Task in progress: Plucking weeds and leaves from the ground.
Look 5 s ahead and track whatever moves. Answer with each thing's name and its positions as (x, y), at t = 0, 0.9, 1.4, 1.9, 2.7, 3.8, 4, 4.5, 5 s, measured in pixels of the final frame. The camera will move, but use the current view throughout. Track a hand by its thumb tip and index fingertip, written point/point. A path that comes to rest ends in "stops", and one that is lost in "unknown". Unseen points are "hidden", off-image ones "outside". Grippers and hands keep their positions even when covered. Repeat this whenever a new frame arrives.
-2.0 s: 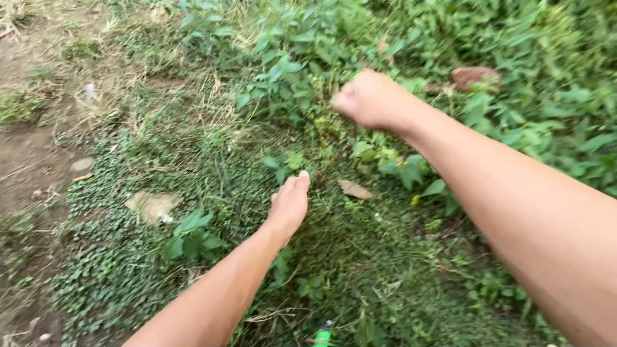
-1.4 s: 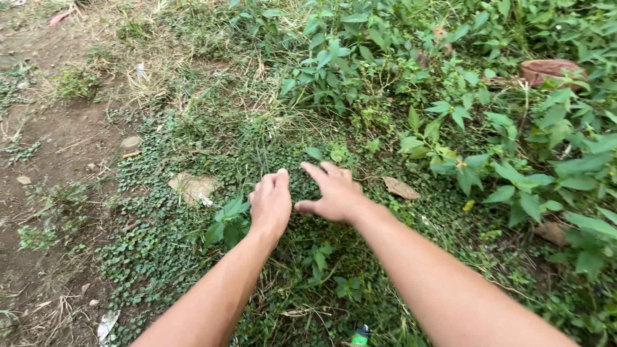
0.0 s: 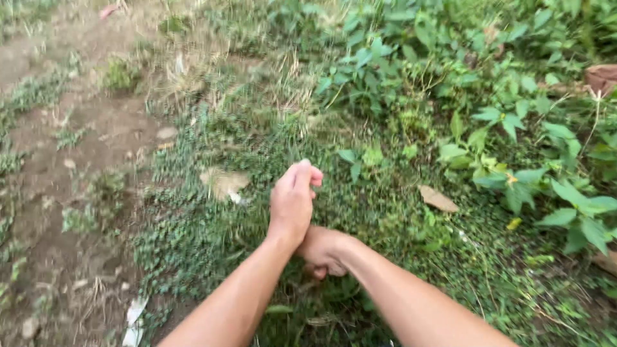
small blue-green weed sprig: (352, 162) (352, 162) (352, 162) (352, 162) (352, 162) (340, 161) (344, 152) hidden hidden
left hand: (301, 165)/(315, 178) (304, 195)/(317, 205) (312, 171)/(295, 176) (326, 164)/(300, 158) (303, 172)/(314, 175) (295, 169)/(301, 165) (298, 169)/(307, 167) (343, 151)/(347, 154) (410, 177)/(417, 184)
right hand: (288, 238)/(287, 246) (293, 278)/(304, 273) (309, 161)/(310, 159) (315, 187)/(322, 148) (316, 179)/(307, 187) (339, 171)/(340, 160) (347, 152)/(340, 156) (469, 178)/(466, 137) (445, 250)/(466, 204)

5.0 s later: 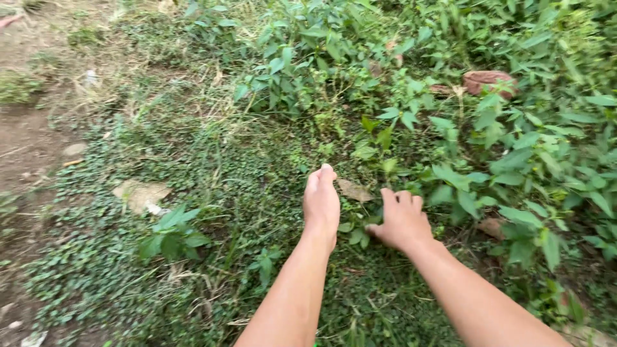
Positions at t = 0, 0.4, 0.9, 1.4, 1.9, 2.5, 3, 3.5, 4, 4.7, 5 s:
yellow-green leafy weed: (377, 147) (377, 147) (377, 147) (377, 147) (374, 155) (393, 171) (400, 185) (407, 201) (390, 214) (416, 206) (416, 206)
left hand: (325, 168)/(336, 175) (303, 168)/(315, 175) (308, 173)/(322, 181) (366, 166)/(365, 168) (385, 160)/(385, 162) (369, 150)/(370, 160) (378, 157)/(377, 161) (380, 157)/(388, 167) (365, 152)/(377, 162) (319, 187)/(309, 181) (321, 186)/(314, 185)
right hand: (368, 233)/(383, 189) (387, 188)/(381, 170) (417, 179)/(410, 185) (399, 183)/(408, 179) (396, 172)/(386, 177) (386, 171)/(385, 174) (392, 162)/(393, 176) (412, 164)/(417, 187) (401, 158)/(390, 168) (318, 212)/(325, 188) (321, 229)/(347, 222)

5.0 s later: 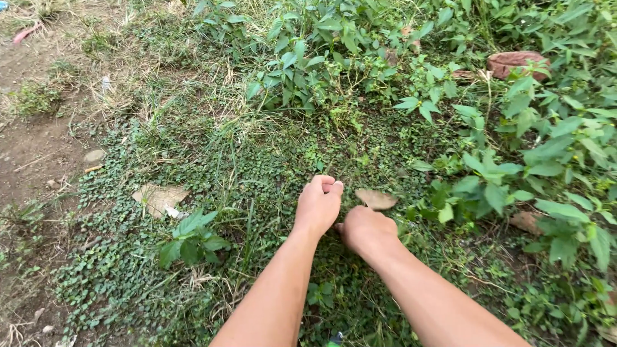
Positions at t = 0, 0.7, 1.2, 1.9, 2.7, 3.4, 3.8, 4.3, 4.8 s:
pale green leaf rosette: hidden hidden (498, 24) (435, 235) stops
small dark green weed: (292, 267) (292, 267) (292, 267) (292, 267) hidden hidden (236, 261) (321, 61) hidden
left hand: (339, 183)/(331, 182) (331, 182)/(326, 186) (337, 183)/(333, 184) (266, 219)/(268, 229) (265, 183)/(274, 196) (230, 254)/(234, 252) (216, 258)/(231, 256) (224, 201)/(241, 207) (224, 197)/(244, 202)
right hand: (339, 227)/(366, 219) (337, 223)/(353, 226) outside/(497, 57) (313, 223)/(327, 205) outside/(262, 267) (250, 296)/(248, 276) (244, 256)/(255, 268) (316, 92)/(330, 99) (264, 263)/(261, 229)

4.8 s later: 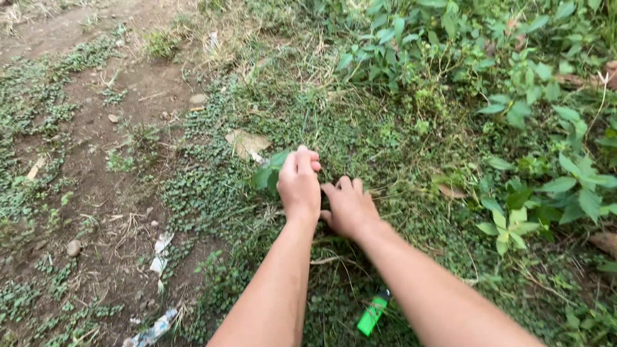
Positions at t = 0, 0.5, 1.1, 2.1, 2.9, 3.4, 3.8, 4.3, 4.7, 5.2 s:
broad-leaved green weed stem: hidden hidden hidden hidden hidden hidden hidden outside outside (387, 9)
left hand: (304, 149)/(317, 158) (310, 146)/(323, 154) (349, 119)/(364, 132) outside/(340, 21) outside (395, 2)/(381, 27) (392, 61)/(387, 57) (377, 66)/(359, 52) (398, 88)/(383, 85) (391, 86)/(390, 96)
right hand: (322, 217)/(324, 188) (326, 213)/(331, 215) (352, 186)/(353, 200) (370, 33)/(399, 1) (398, 40)/(411, 15) (392, 70)/(403, 41) (412, 76)/(413, 80) (410, 24)/(407, 17) (393, 58)/(391, 57) (419, 90)/(415, 95)

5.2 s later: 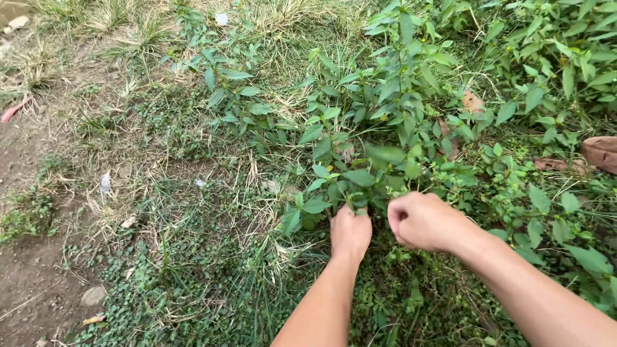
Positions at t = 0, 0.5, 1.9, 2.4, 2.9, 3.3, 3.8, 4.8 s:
broad-leaved green weed stem: (349, 193) (346, 192) (350, 191) (341, 193) (286, 161) (325, 115) (281, 178) hidden
left hand: (362, 204)/(362, 209) (358, 189)/(359, 203) (366, 194)/(364, 205) (353, 204)/(352, 219) (274, 182)/(279, 207) (323, 124)/(313, 132) (264, 104)/(263, 96) (298, 160)/(295, 170)
right hand: (405, 230)/(400, 236) (398, 248)/(392, 254) (379, 196)/(379, 190) (389, 189)/(390, 180) (391, 165)/(393, 160) (352, 180)/(348, 169) (377, 137)/(357, 131) (308, 166)/(317, 160)

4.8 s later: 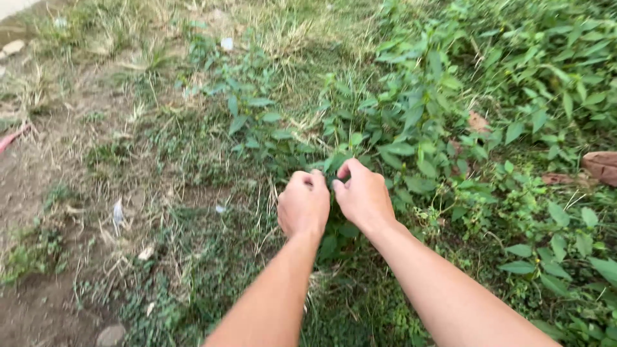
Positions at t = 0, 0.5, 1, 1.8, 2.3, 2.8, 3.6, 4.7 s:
dark green leafy sprig: hidden (341, 241) (341, 241) (351, 250) (324, 220) (281, 216) (291, 118) hidden
left hand: (325, 178)/(319, 188) (314, 199)/(315, 221) (337, 262)/(326, 229) (339, 261)/(336, 237) (327, 220)/(325, 226) (287, 220)/(293, 239) (323, 111)/(307, 125) (320, 186)/(303, 161)
right hand: (335, 184)/(343, 178) (340, 248)/(345, 250) (352, 211)/(360, 217) (357, 213)/(367, 222) (362, 210)/(368, 220) (323, 208)/(334, 214) (330, 134)/(333, 141) (347, 156)/(360, 152)

